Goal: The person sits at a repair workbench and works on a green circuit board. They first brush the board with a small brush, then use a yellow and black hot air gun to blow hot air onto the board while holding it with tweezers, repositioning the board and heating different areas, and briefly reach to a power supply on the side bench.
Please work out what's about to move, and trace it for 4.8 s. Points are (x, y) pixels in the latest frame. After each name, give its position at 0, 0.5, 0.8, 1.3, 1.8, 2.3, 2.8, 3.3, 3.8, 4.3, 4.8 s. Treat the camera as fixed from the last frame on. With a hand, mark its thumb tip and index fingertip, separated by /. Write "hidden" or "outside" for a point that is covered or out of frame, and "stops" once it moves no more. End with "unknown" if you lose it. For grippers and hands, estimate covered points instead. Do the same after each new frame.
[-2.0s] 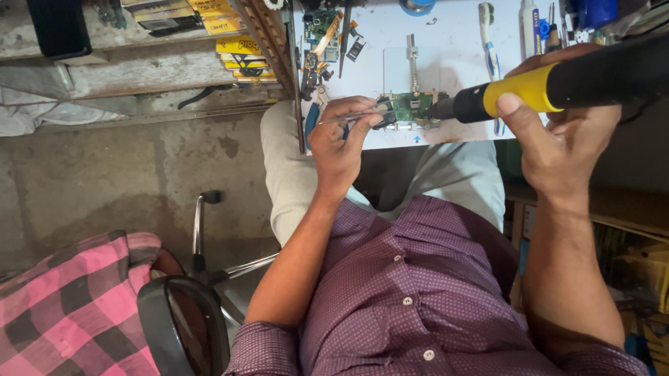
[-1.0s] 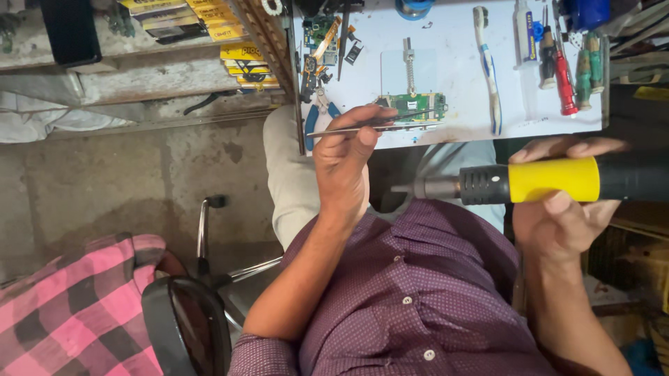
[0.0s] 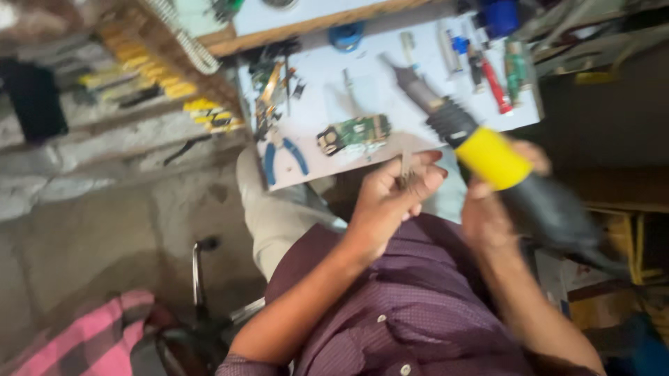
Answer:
yellow and black hot air gun: (493, 159) (477, 161) (460, 128) (391, 185) (274, 154) (241, 151) (256, 158) (278, 173) (274, 171) stops
white cable: hidden (573, 12) (573, 12) (573, 12) (560, 51) (591, 52) outside stops
left hand: (426, 181)/(430, 167) (475, 175)/(470, 158) (461, 145)/(457, 128) (383, 204)/(396, 157) (242, 149)/(259, 98) (220, 142)/(236, 93) (233, 148)/(249, 105) (266, 175)/(284, 136) (260, 187)/(280, 150) (263, 182)/(283, 149) (266, 180)/(286, 150)
right hand: (474, 190)/(520, 154) (465, 199)/(495, 144) (535, 292)/(497, 265) (517, 124)/(518, 116) (511, 143)/(504, 142) (558, 145)/(555, 144) (561, 136)/(582, 120) outside outside outside outside

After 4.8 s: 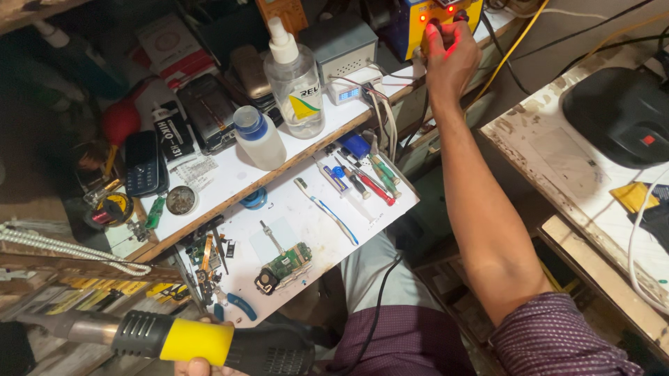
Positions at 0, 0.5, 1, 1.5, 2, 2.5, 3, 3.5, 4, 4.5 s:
yellow and black hot air gun: (198, 342) (200, 340) (197, 342) (205, 324) (265, 281) (218, 320) (236, 316) (244, 290) (228, 299) (230, 295)
left hand: (188, 358)/(208, 317) (190, 354)/(211, 317) (189, 358)/(211, 321) (201, 346)/(219, 319) (266, 297)/(254, 277) (214, 344)/(222, 315) (231, 333)/(235, 304) (240, 300)/(243, 295) (223, 309)/(228, 302) (229, 303)/(232, 296)
right hand: (433, 25)/(441, 30) (435, 24)/(441, 31) (477, 27)/(465, 38) (462, 119)/(456, 120) outside/(313, 353) (454, 294)/(456, 298) (441, 102)/(440, 96) (444, 92)/(442, 77) (451, 116)/(444, 93) (459, 192)/(456, 179)

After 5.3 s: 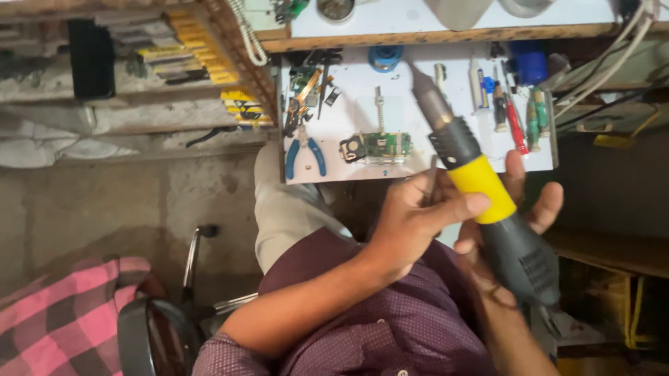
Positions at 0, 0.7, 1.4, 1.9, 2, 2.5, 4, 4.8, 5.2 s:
yellow and black hot air gun: (482, 190) (554, 197) (511, 165) (510, 159) (510, 162) (516, 182) (494, 201) (489, 203) (468, 211)
metal tweezers: (432, 178) (299, 132) (304, 125) (292, 123) (296, 127) (286, 127) (312, 119) (316, 127) (327, 118)
left hand: (476, 204)/(473, 191) (301, 129)/(324, 113) (292, 118)/(321, 93) (287, 117)/(317, 94) (284, 118)/(313, 94) (269, 117)/(293, 104) (310, 133)/(321, 112) (315, 131)/(317, 129) (297, 129)/(309, 119)
right hand: (463, 251)/(541, 197) (595, 217)/(562, 182) (535, 179)/(516, 154) (519, 171)/(516, 150) (519, 174)/(517, 152) (528, 193)/(532, 175) (473, 221)/(500, 188) (459, 215)/(497, 184) (438, 222)/(477, 191)

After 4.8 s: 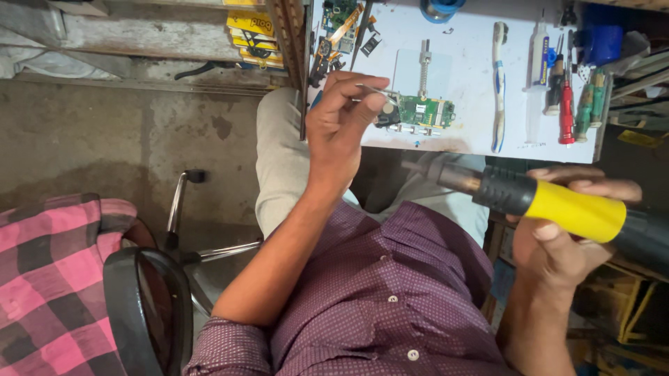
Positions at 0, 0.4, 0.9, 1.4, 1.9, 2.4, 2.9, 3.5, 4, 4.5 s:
yellow and black hot air gun: (575, 212) (551, 218) (527, 211) (531, 209) (536, 213) (538, 211) (604, 217) (641, 206) (657, 135) outside
metal tweezers: (380, 93) (396, 85) (405, 86) (407, 89) (407, 89) (401, 86) (382, 78) (357, 78) (324, 75) (314, 69)
left hand: (379, 99)/(380, 96) (359, 93)/(371, 81) (362, 97)/(376, 87) (363, 100)/(377, 90) (362, 101)/(376, 91) (357, 100)/(372, 85) (335, 93)/(351, 82) (315, 92)/(327, 78) (287, 95)/(297, 79) (277, 94)/(286, 77)
right hand: (540, 221)/(583, 191) (515, 226)/(562, 197) (495, 225)/(541, 194) (496, 226)/(540, 192) (503, 225)/(546, 193) (512, 227)/(552, 191) (613, 223)/(597, 214) (629, 211)/(641, 190) outside/(650, 123) outside/(662, 98)

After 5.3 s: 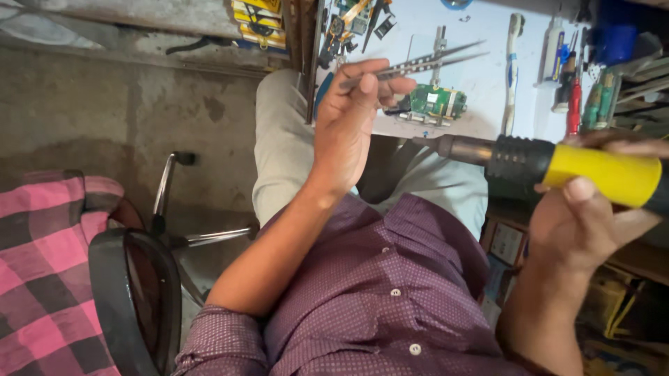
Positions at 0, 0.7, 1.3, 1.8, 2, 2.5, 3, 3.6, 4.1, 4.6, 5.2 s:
yellow and black hot air gun: (602, 174) (578, 105) (567, 87) (560, 89) (557, 86) (551, 78) (533, 81) (529, 75) (535, 74) (541, 75) (530, 73)
metal tweezers: (414, 66) (376, 51) (386, 35) (383, 34) (383, 34) (385, 33) (389, 31) stops
left hand: (368, 81)/(384, 69) (372, 66)/(362, 59) (378, 62)/(371, 50) (382, 105)/(393, 70) (381, 103)/(395, 69) (378, 101)/(396, 71) (379, 100)/(398, 67) (380, 103)/(396, 68) (379, 104)/(396, 70) (380, 105)/(397, 69) (374, 96)/(399, 66)
right hand: (574, 175)/(620, 152) (552, 111)/(606, 80) (544, 99)/(605, 66) (538, 100)/(599, 66) (533, 96)/(588, 67) (523, 88)/(578, 57) (509, 93)/(564, 59) (506, 88)/(557, 52) (510, 85)/(560, 54) (517, 88)/(570, 54) (505, 86)/(565, 47)

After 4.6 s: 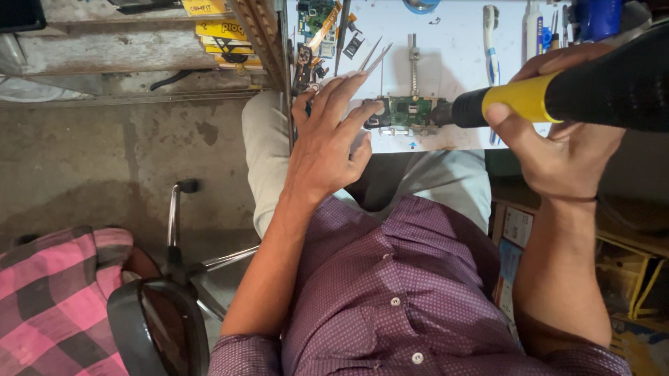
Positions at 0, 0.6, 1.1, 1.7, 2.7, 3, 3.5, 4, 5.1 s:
yellow and black hot air gun: (521, 100) (508, 104) (519, 108) (536, 112) (539, 115) (536, 113) (533, 113) (526, 118) (531, 113)
metal tweezers: (362, 70) (362, 71) (365, 79) (368, 80) (365, 77) (345, 114) (323, 119) (349, 108) (342, 109)
left hand: (364, 140)/(375, 106) (357, 133)/(376, 103) (355, 106)/(357, 77) (371, 103)/(363, 79) (363, 94)/(352, 88) (349, 125)/(336, 112) (317, 117)/(316, 105) (366, 118)/(349, 98) (358, 119)/(341, 99)
right hand: (498, 114)/(547, 78) (485, 117)/(539, 77) (494, 121)/(547, 88) (510, 123)/(563, 94) (513, 125)/(568, 98) (512, 124)/(567, 94) (506, 126)/(562, 93) (500, 128)/(555, 100) (501, 122)/(558, 95)

